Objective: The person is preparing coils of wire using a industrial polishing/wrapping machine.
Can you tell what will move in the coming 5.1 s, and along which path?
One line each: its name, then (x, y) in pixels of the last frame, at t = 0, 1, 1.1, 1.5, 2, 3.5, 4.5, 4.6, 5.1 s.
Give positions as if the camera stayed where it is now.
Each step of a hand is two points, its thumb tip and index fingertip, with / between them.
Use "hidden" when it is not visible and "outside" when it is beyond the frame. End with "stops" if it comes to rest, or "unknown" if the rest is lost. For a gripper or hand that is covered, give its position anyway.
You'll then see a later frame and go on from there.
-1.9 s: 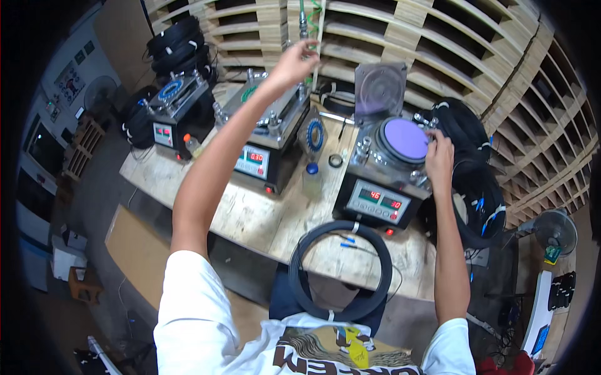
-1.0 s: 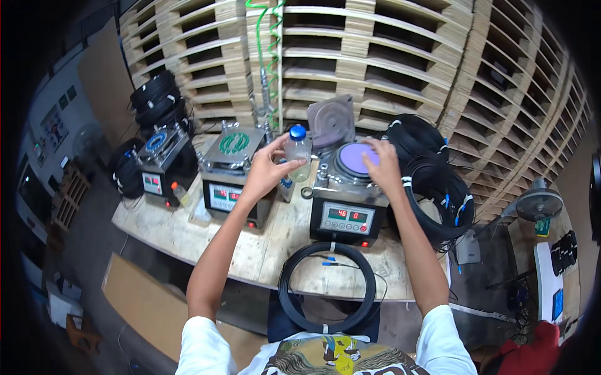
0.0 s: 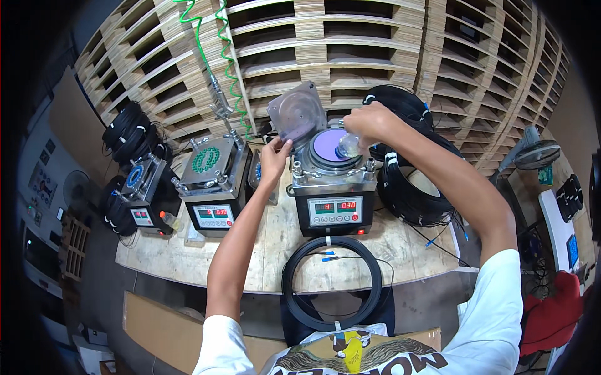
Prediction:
clear plastic bottle with blue cap: (351, 143) (331, 132) (335, 127) (345, 111) (262, 171) (276, 218) stops
square metal fixture plate with green holders: (298, 112) (298, 112) (298, 112) (298, 112) (298, 112) (335, 118) (331, 141) (332, 144) (331, 147)
left hand: (288, 142)/(287, 139) (290, 142)/(290, 139) (291, 144)/(291, 141) (298, 121)/(286, 113) (268, 167)/(251, 153) (315, 138)/(312, 109) (302, 149)/(299, 136) (305, 150)/(300, 140) (286, 173)/(285, 164)
right hand: (364, 153)/(358, 134) (346, 139)/(336, 123) (346, 136)/(339, 117) (342, 122)/(343, 105) (350, 129)/(348, 125) (355, 110)/(350, 110) (352, 139)/(353, 137) (352, 142)/(358, 135) (381, 154)/(381, 148)

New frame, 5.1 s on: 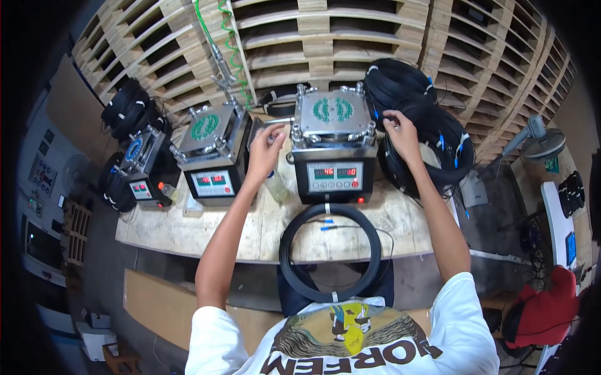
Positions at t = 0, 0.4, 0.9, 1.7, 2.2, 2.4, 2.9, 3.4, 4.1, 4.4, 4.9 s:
black cable coil with blue connectors: (331, 253) (331, 254) (330, 253) (316, 262) (183, 218) (161, 184) (177, 155) (188, 162) (144, 178) (172, 166) (178, 153)
left hand: (287, 138)/(286, 130) (298, 235)/(286, 218) (297, 235)/(290, 225) (278, 245)/(266, 231) (172, 192)/(152, 186) (153, 162)/(146, 162) (176, 138)/(174, 143) (179, 143)/(183, 148) (119, 127)/(125, 122) (172, 108)/(176, 108) (195, 113)/(198, 111)
right hand: (385, 123)/(385, 118) (365, 231)/(371, 212) (365, 234)/(369, 211) (369, 219)/(362, 206) (255, 132)/(247, 115) (216, 124)/(226, 105) (234, 120)/(246, 107) (250, 125)/(257, 117) (244, 78)/(237, 69) (220, 91)/(221, 86) (222, 110)/(223, 105)

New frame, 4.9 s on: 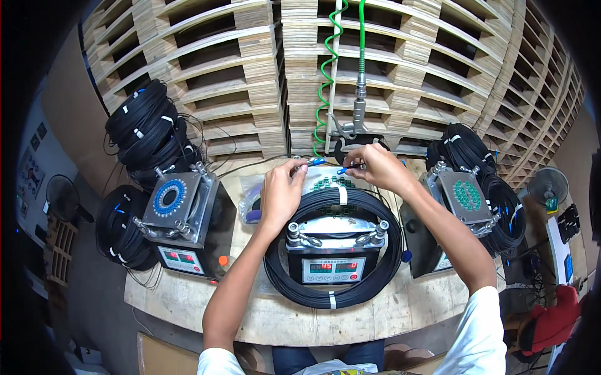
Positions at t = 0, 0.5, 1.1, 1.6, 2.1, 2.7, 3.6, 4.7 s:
left hand: (309, 167)/(307, 163) (304, 166)/(303, 162) (305, 166)/(304, 162) (320, 167)/(316, 164) (330, 165)/(329, 161) (336, 155)/(328, 160) (334, 152)/(334, 161) (325, 146)/(331, 156)
right hand: (353, 172)/(351, 164) (352, 175)/(352, 170) (349, 176)/(344, 170) (349, 180)/(345, 171) (351, 178)/(350, 172) (362, 161)/(364, 160) (370, 152)/(369, 158) (374, 151)/(368, 148)

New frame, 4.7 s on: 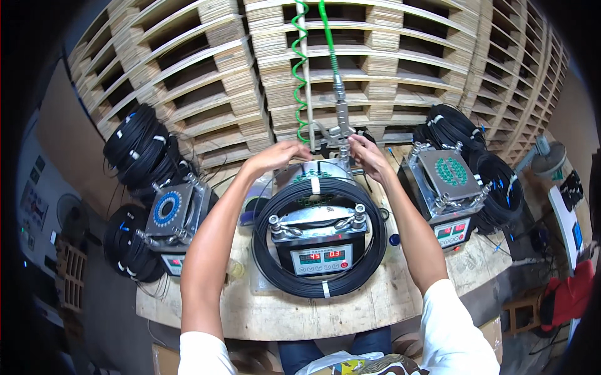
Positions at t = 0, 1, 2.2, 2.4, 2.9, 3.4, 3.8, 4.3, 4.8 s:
left hand: (301, 143)/(309, 152) (262, 147)/(275, 152) (285, 237)/(286, 229) (282, 237)/(283, 224) (268, 237)/(261, 230) stops
right hand: (350, 141)/(346, 140) (347, 145)/(356, 145) (376, 204)/(373, 192) (375, 207)/(373, 193) (374, 208)/(373, 193) (345, 230)/(350, 214) (374, 222)/(375, 218) (376, 222)/(378, 212) (373, 226)/(377, 217)

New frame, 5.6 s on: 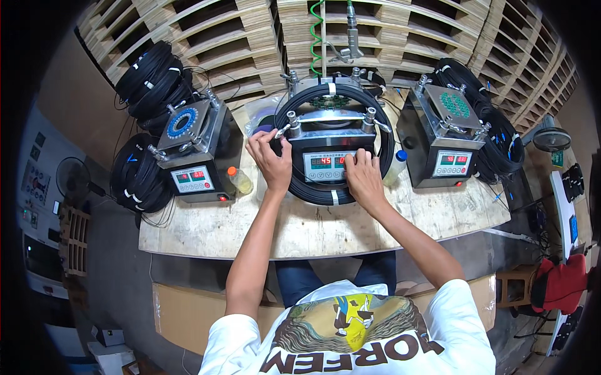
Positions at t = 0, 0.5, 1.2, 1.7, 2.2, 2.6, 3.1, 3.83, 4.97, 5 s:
left hand: (284, 140)/(274, 132) (287, 151)/(262, 134) (282, 148)/(265, 132) (282, 137)/(277, 133) (279, 70)/(280, 82) (283, 73)/(282, 80) (302, 81)/(293, 83) (301, 84)/(288, 80) (294, 73)/(285, 70) (293, 73)/(284, 71)
right hand: (354, 171)/(351, 162) (379, 158)/(384, 148) (385, 142)/(400, 127) (382, 130)/(391, 131) (366, 72)/(364, 77) (354, 70)/(357, 78) (354, 68)/(353, 74) (354, 71)/(356, 78) stops

